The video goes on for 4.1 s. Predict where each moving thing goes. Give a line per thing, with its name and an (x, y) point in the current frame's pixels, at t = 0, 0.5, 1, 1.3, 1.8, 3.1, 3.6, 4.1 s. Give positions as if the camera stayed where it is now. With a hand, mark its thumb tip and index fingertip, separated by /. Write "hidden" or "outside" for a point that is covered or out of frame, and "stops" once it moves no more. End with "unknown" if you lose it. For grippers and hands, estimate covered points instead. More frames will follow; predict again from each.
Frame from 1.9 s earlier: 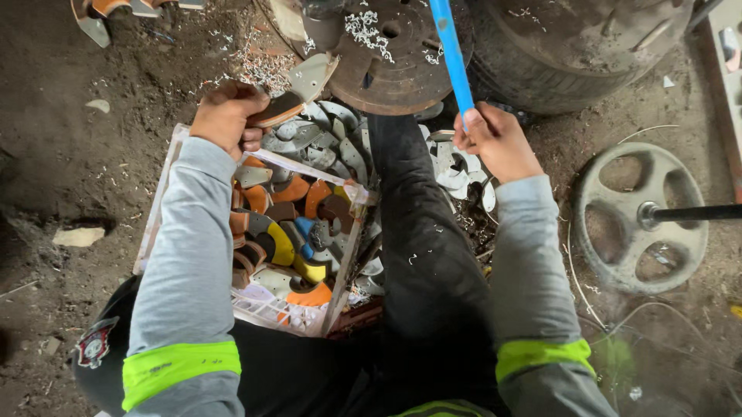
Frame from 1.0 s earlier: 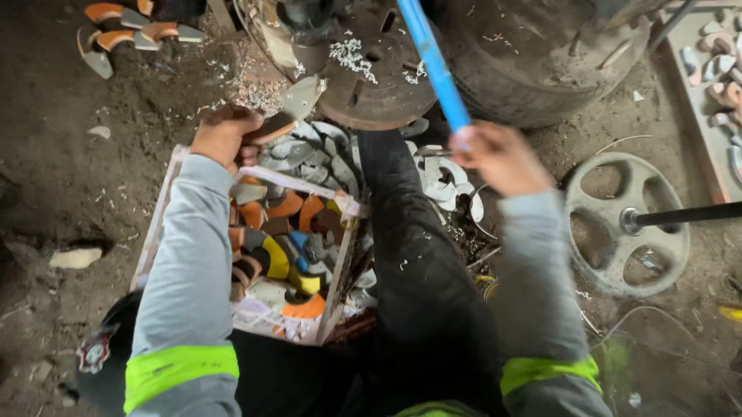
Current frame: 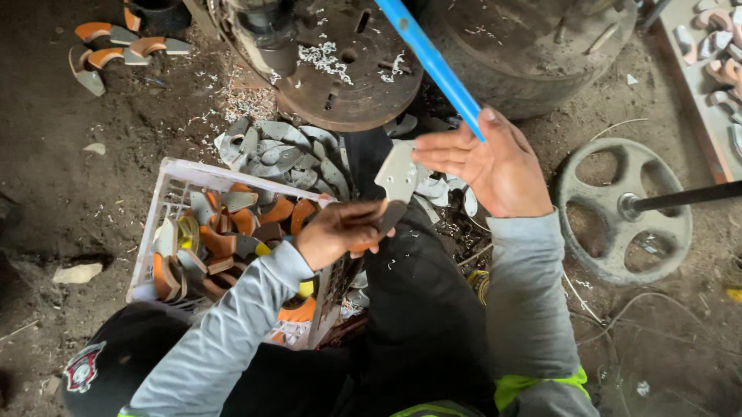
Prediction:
blue drill press lever: (432, 64) (444, 65) (446, 63) (443, 64) (441, 63) hidden hidden outside
curved grey part with brown-orange end: (392, 202) (375, 197) (389, 201) (400, 213) (409, 204) (334, 182) (290, 157) (282, 120)
left hand: (371, 234)/(388, 210) (363, 206)/(373, 198) (383, 214)/(396, 206) (393, 226)/(407, 221) (402, 223)/(417, 215) (320, 198)/(318, 162) (292, 172)/(285, 157) (275, 123)/(280, 117)
right hand: (492, 113)/(466, 133) (506, 112)/(474, 135) (503, 108)/(474, 135) (503, 106)/(470, 118) (502, 109)/(473, 127) unknown

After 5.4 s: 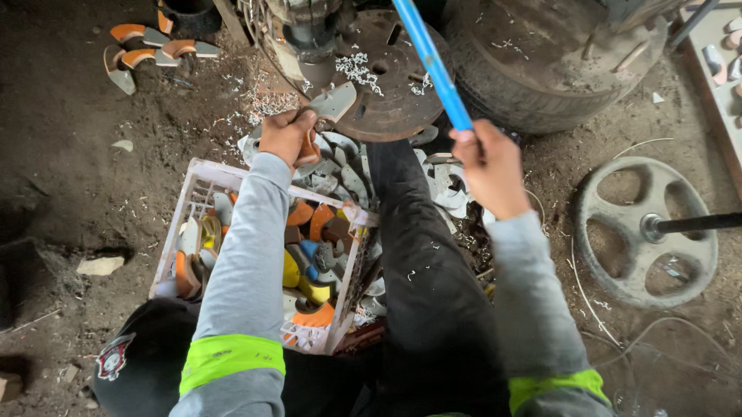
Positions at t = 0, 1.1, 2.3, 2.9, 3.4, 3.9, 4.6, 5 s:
blue drill press lever: (432, 64) (445, 74) (447, 74) (435, 73) (453, 76) (459, 86) (468, 94) (461, 88)
curved grey part with brown-orange end: (318, 112) (315, 104) (297, 126) (297, 125) (300, 187) (256, 209) hidden hidden
left hand: (310, 115)/(315, 122) (306, 103)/(312, 106) (291, 127)/(295, 120) (289, 129)/(294, 122) (313, 186)/(283, 185) (260, 258)/(236, 198) (160, 310)/(155, 306) (352, 309)/(351, 305)
right hand: (464, 129)/(457, 137) (468, 132)/(462, 139) (472, 136)/(469, 151) (456, 131)/(454, 143) (486, 136)/(483, 152) (482, 143)/(480, 156) (478, 127)/(477, 145) (478, 133)/(478, 148)

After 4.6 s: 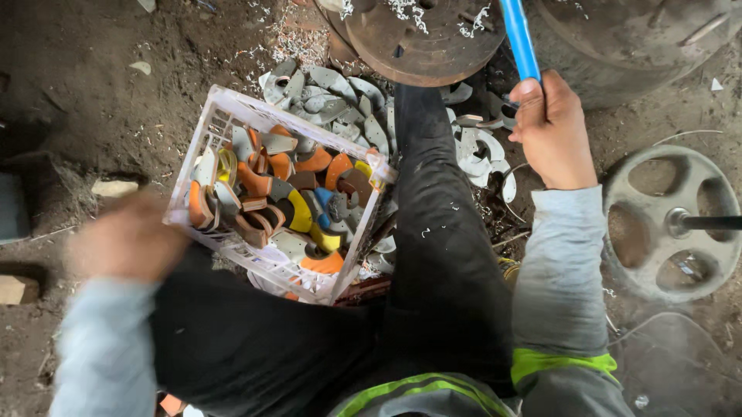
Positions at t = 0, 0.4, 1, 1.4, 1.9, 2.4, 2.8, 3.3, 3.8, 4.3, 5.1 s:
blue drill press lever: (519, 38) (513, 30) (503, 23) (510, 10) (515, 11) (514, 13) (495, 18) (477, 13) (466, 13) (517, 15) (493, 22)
curved grey part with orange end: (306, 257) (305, 249) (324, 91) (343, 57) (364, 88) (356, 48) (361, 53) (361, 52) (360, 59) (350, 54) (349, 48)
left hand: (170, 235)/(166, 231) (357, 265)/(356, 262) (298, 121)/(299, 96) (334, 62)/(340, 72) (346, 71)/(355, 97) (351, 78)/(343, 48) (351, 78)/(348, 52) (351, 79)/(348, 55) (351, 80)/(346, 60) (346, 75)/(341, 45) (344, 69)/(337, 41)
right hand: (524, 78)/(518, 101) (522, 85)/(518, 104) (516, 86)/(509, 106) (530, 83)/(519, 101) (532, 79)/(520, 98) (532, 77)/(520, 98) (509, 85)/(500, 102) (487, 76)/(489, 91) (471, 77)/(476, 85) (542, 83)/(544, 105) (501, 86)/(501, 101)

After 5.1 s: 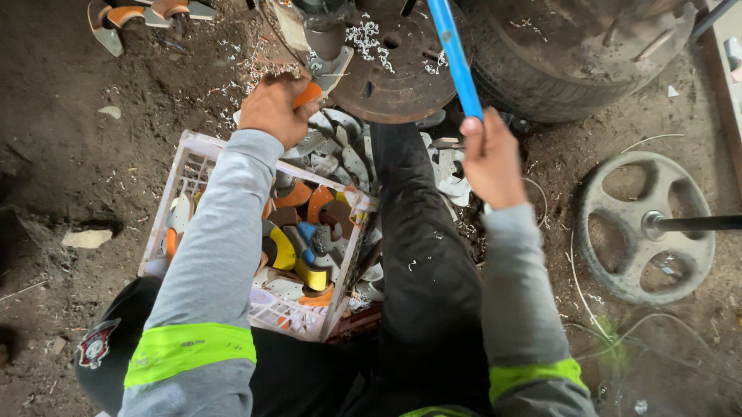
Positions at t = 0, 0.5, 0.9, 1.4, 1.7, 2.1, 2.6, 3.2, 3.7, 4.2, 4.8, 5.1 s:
blue drill press lever: (456, 58) (482, 57) (435, 53) (438, 50) (477, 50) (466, 54) (465, 57) (499, 54) (465, 57) (447, 53) (474, 51) (469, 53)
curved grey part with orange end: (319, 87) (315, 86) (314, 86) (317, 85) (311, 86) (300, 101) (301, 99) (302, 99) (304, 97) (300, 99) (354, 202) (309, 98)
left hand: (315, 106)/(306, 80) (312, 107)/(305, 81) (312, 106)/(304, 80) (313, 104)/(305, 79) (307, 107)/(299, 79) (298, 126)/(291, 100) (296, 125)/(289, 94) (297, 124)/(290, 95) (295, 121)/(290, 94) (293, 122)/(285, 97) (335, 198)/(351, 191) (304, 102)/(310, 90)
right hand: (469, 117)/(471, 130) (506, 127)/(503, 142) (447, 106)/(451, 119) (450, 112)/(451, 120) (509, 125)/(499, 133) (494, 115)/(488, 127) (482, 120)/(480, 135) (529, 128)/(517, 135) (481, 120)/(484, 135) (463, 112)/(466, 122) (501, 120)/(497, 132) (502, 123)/(497, 137)

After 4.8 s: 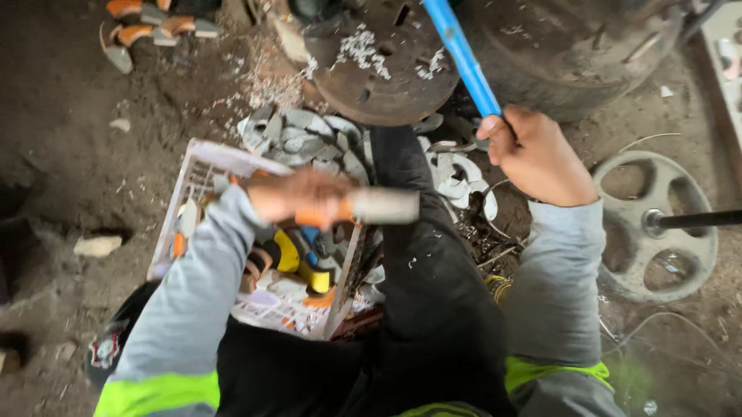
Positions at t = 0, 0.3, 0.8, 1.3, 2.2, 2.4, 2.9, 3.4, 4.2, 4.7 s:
blue drill press lever: (463, 57) (458, 59) (455, 65) (478, 59) (449, 66) (473, 58) (451, 66) (490, 50) (464, 59) (463, 60)
curved grey part with orange end: (352, 206) (307, 107) (313, 97) (306, 90) (296, 85) (299, 94) (291, 106) (283, 121) (312, 183) (325, 178)
left hand: (333, 202)/(349, 195) (302, 110)/(308, 99) (307, 99)/(310, 102) (301, 95)/(305, 98) (292, 89)/(298, 94) (291, 97)/(298, 98) (284, 108)/(290, 108) (281, 129)/(288, 123) (330, 180)/(320, 160) (347, 173)/(333, 177)
right hand: (491, 122)/(488, 134) (492, 124)/(488, 138) (479, 132)/(477, 144) (514, 126)/(506, 138) (472, 123)/(472, 133) (507, 118)/(501, 131) (470, 125)/(470, 140) (524, 110)/(515, 125) (487, 114)/(488, 133) (485, 114)/(484, 132)

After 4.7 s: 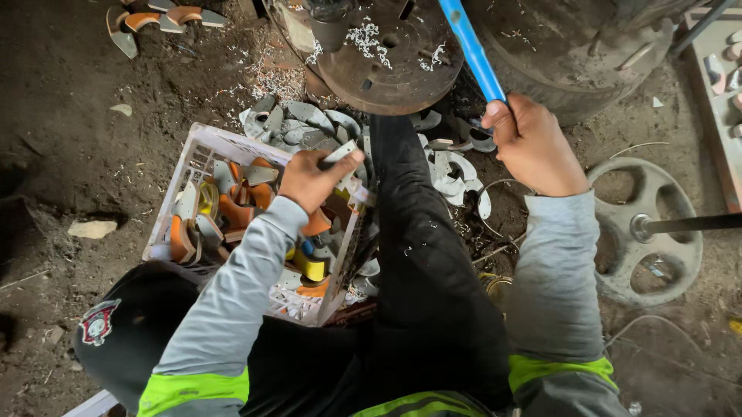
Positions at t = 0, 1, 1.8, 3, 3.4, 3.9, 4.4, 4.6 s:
blue drill press lever: (472, 51) (488, 62) (485, 69) (468, 55) (466, 61) (448, 58) (435, 55) (450, 57)
curved grey part with orange end: (329, 164) (219, 208) hidden hidden hidden hidden hidden hidden
curved grey part with orange end: (232, 207) hidden (227, 211) (332, 93) (338, 86) stops
left hand: (351, 160)/(337, 164) (224, 214)/(223, 174) (199, 231)/(195, 212) (334, 112)/(325, 89) stops
right hand: (491, 104)/(489, 124) (496, 98)/(494, 116) (496, 105)/(494, 123) (489, 105)/(490, 121) (480, 114)/(478, 130) (459, 106)/(460, 119) (444, 98)/(445, 106) (466, 114)/(466, 122)

